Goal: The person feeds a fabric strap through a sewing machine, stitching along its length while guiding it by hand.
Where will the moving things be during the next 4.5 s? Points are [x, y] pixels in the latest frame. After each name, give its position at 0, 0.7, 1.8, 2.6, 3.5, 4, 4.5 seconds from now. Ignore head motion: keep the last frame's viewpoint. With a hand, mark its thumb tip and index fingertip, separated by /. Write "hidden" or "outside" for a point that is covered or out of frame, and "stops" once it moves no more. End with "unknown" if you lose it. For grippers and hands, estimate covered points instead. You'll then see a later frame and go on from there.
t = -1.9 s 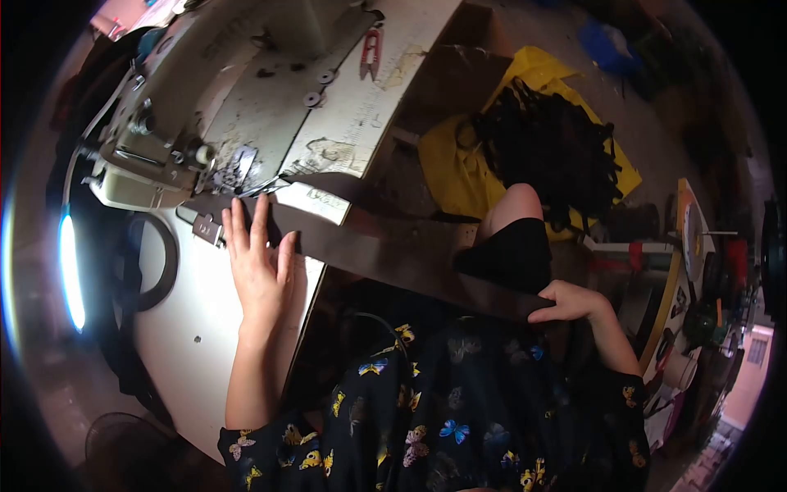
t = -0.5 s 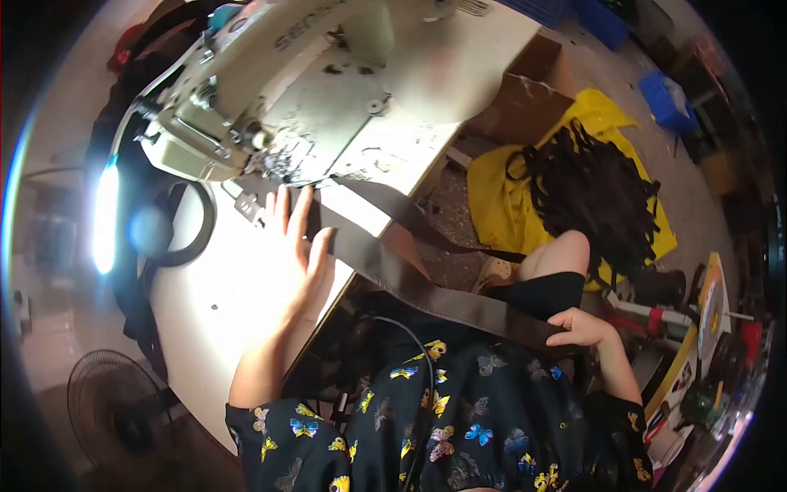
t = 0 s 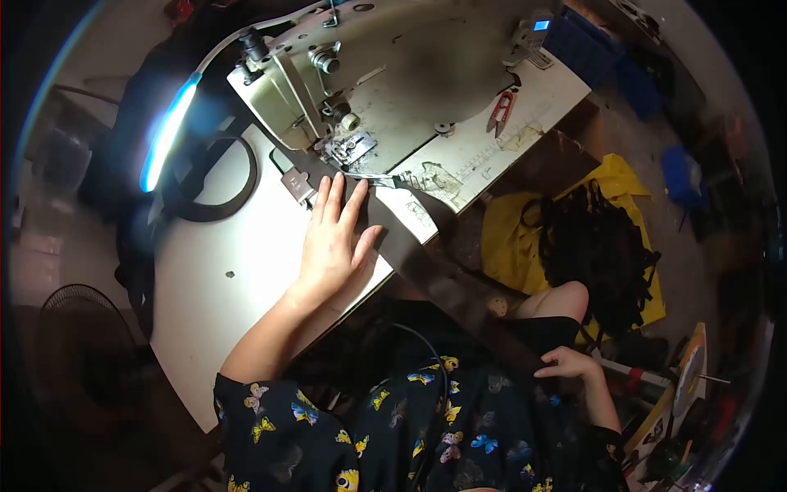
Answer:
wide dark brown fabric strap: [409, 256] [414, 252] [418, 242] [423, 248] [425, 253] stops
left hand: [377, 229]/[362, 183] [375, 230]/[359, 184] [381, 236]/[358, 188] [382, 238]/[362, 192] [387, 245]/[364, 195] unknown
right hand: [535, 375]/[552, 373] [543, 372]/[542, 375] [537, 332]/[541, 351] [535, 334]/[543, 355] [535, 335]/[539, 355] [533, 337]/[535, 351] [532, 337]/[546, 353]

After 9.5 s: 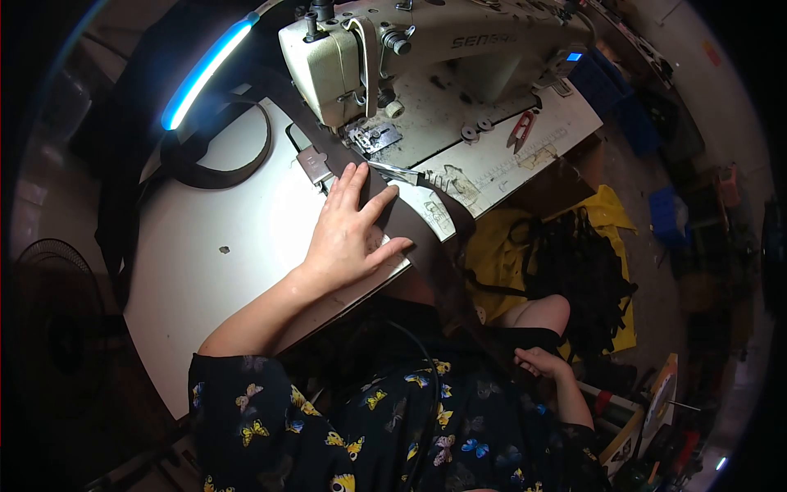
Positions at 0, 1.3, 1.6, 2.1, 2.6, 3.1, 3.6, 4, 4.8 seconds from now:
right hand: [516, 349]/[516, 365] [517, 349]/[510, 366] [516, 349]/[510, 368] [516, 349]/[527, 367] [516, 350]/[524, 367] [515, 350]/[522, 367] [516, 348]/[521, 366] [522, 383]/[519, 383] [547, 388]/[538, 379]

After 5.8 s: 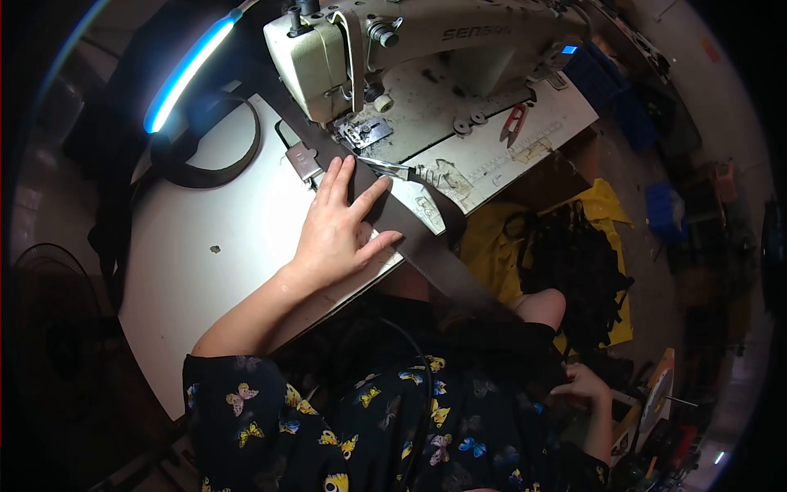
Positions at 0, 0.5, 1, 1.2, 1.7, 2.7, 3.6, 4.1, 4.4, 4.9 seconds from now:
right hand: [552, 392]/[563, 383] [531, 383]/[528, 379] [514, 358]/[512, 359] [514, 360]/[512, 361] [517, 369]/[517, 371] [516, 332]/[514, 353] stops

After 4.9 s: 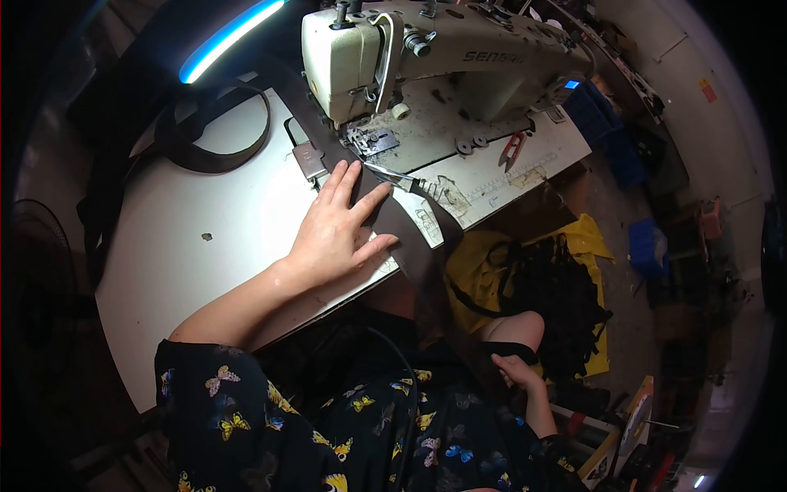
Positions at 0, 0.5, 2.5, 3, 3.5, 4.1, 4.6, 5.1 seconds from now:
narrow dark binding tape: [451, 231] [451, 231] [451, 231] [451, 231] [451, 231] [451, 231] [457, 237] [494, 227]
right hand: [493, 355]/[496, 372] [494, 355]/[492, 371] [496, 354]/[491, 370] [496, 354]/[493, 371] [494, 355]/[493, 371] [496, 354]/[494, 370] [454, 309]/[455, 297] [569, 321]/[575, 315]

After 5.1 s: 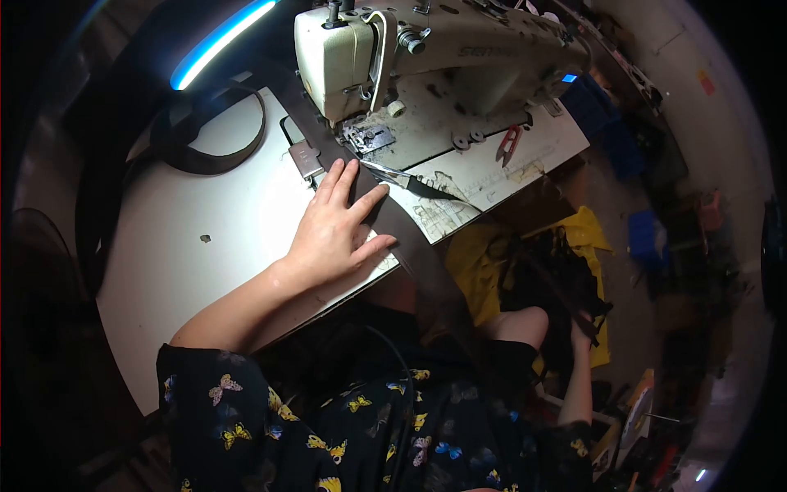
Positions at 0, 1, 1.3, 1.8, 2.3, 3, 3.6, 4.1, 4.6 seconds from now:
narrow dark binding tape: [492, 221] [464, 234] stops
right hand: [569, 314]/[575, 309] [503, 378]/[511, 383] [510, 377]/[512, 385] stops

